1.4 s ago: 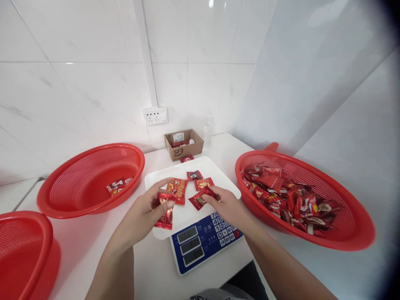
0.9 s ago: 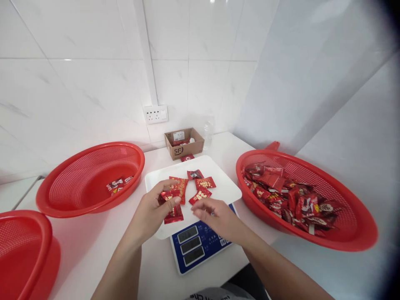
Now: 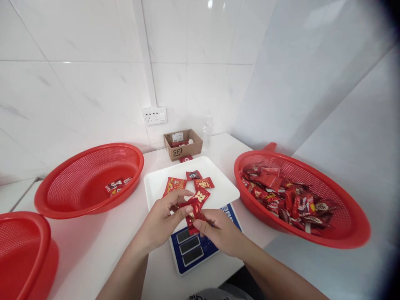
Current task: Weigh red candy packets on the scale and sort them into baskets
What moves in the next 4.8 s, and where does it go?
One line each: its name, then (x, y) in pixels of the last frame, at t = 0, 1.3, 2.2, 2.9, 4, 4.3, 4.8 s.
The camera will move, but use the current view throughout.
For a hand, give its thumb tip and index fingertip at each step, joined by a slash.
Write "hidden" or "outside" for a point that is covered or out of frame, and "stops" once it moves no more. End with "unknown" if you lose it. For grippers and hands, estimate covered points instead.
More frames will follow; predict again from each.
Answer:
large red snack packet with yellow cartoon print: (175, 187) (176, 186) (189, 208) (185, 213) (187, 224) (190, 226) (191, 224)
dark red candy packet: (193, 217) (269, 172) hidden hidden hidden hidden hidden
left hand: (189, 203)/(191, 193) (171, 196)/(177, 192) (169, 189)/(167, 195) (164, 191)/(163, 192) (167, 197)/(168, 192) (161, 208)/(171, 195) (191, 221)/(189, 230)
right hand: (194, 218)/(200, 234) (276, 173)/(262, 172) (197, 229)/(191, 228) (206, 245)/(200, 260) (191, 253)/(193, 253) (194, 245)/(188, 250) (193, 243)/(190, 246)

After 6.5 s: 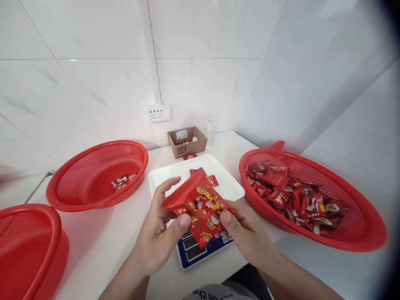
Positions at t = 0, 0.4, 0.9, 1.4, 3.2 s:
large red snack packet with yellow cartoon print: (199, 208) (204, 222) (210, 217) (194, 189) (180, 187)
clear plastic bottle: (211, 131) (211, 131) (211, 131) (211, 131) (226, 117)
left hand: (187, 214)/(181, 183) (198, 222)/(209, 218) (184, 214)/(176, 234) (180, 189)/(170, 196) (181, 181)/(181, 176)
right hand: (219, 211)/(214, 228) (214, 213)/(197, 216) (224, 217)/(214, 229) (200, 188)/(198, 195) (222, 112)/(228, 103)

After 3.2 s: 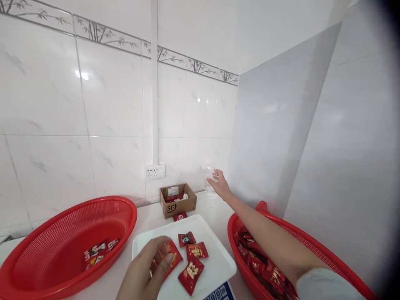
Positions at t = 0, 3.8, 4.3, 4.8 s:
clear plastic bottle: (211, 182) (228, 214) (200, 185) (197, 186)
right hand: (208, 178)/(212, 171) (224, 194)/(213, 186) (198, 182)/(200, 181) (200, 196)/(201, 185)

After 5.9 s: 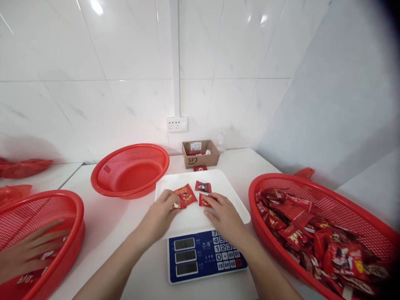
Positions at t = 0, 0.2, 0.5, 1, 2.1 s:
large red snack packet with yellow cartoon print: (184, 196) (184, 196) (183, 197) (165, 172) hidden
red candy packet with big gold characters: (177, 205) (150, 172) hidden hidden hidden
red candy packet with yellow lettering: (205, 200) (205, 200) (205, 200) (205, 200) (170, 170)
left hand: (175, 205)/(177, 206) (154, 173)/(154, 173) (183, 199)/(182, 184) (166, 177)/(165, 165) (170, 172)/(173, 170)

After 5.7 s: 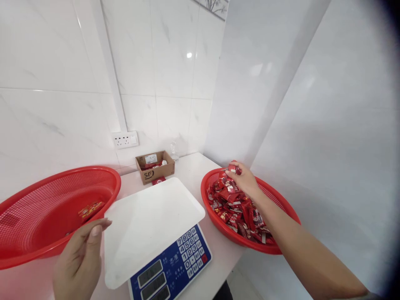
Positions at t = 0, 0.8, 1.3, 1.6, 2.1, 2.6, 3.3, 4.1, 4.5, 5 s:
large red snack packet with black and white lettering: hidden hidden (163, 193) (139, 211) (151, 205) (125, 220) (94, 217) (94, 216) (114, 221) (136, 231)
maroon candy packet with white print: hidden hidden (168, 210) (124, 237) stops
red candy packet with gold lettering: hidden hidden hidden (145, 217) (155, 213) (136, 215) (113, 212) (150, 225) (150, 235) (150, 235)
small red and white candy: hidden hidden hidden hidden hidden (155, 203) (170, 203) hidden hidden hidden
right hand: (226, 171)/(228, 164) (234, 164)/(238, 162) (171, 184)/(175, 173) (150, 201)/(154, 189) (161, 198)/(166, 187) (151, 209)/(152, 196) (166, 208)/(159, 196) (159, 215)/(166, 222) (158, 218)/(156, 208) (144, 228)/(141, 224)

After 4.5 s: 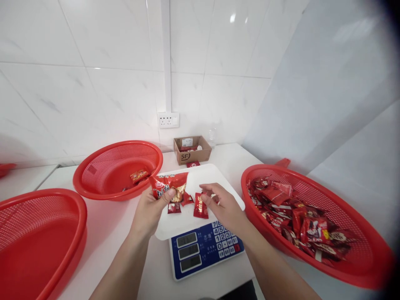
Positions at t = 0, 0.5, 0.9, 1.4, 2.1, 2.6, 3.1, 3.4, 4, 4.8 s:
large red snack packet with black and white lettering: (169, 187) (189, 201) (194, 205) (194, 175) (189, 182) stops
left hand: (175, 188)/(176, 185) (183, 192)/(190, 190) (192, 200)/(194, 194) (163, 184)/(154, 170) (176, 195)/(176, 190) (181, 206)/(188, 199) (183, 204)/(189, 195) (182, 197)/(183, 187) (182, 200)/(183, 190) (189, 217)/(191, 197)
right hand: (202, 195)/(198, 187) (196, 201)/(190, 197) (201, 192)/(199, 197) (200, 176)/(202, 164) (215, 198)/(207, 191) (200, 212)/(192, 206) (232, 198)/(223, 189) (260, 212)/(252, 207) (259, 192)/(255, 195) (197, 207)/(194, 193)

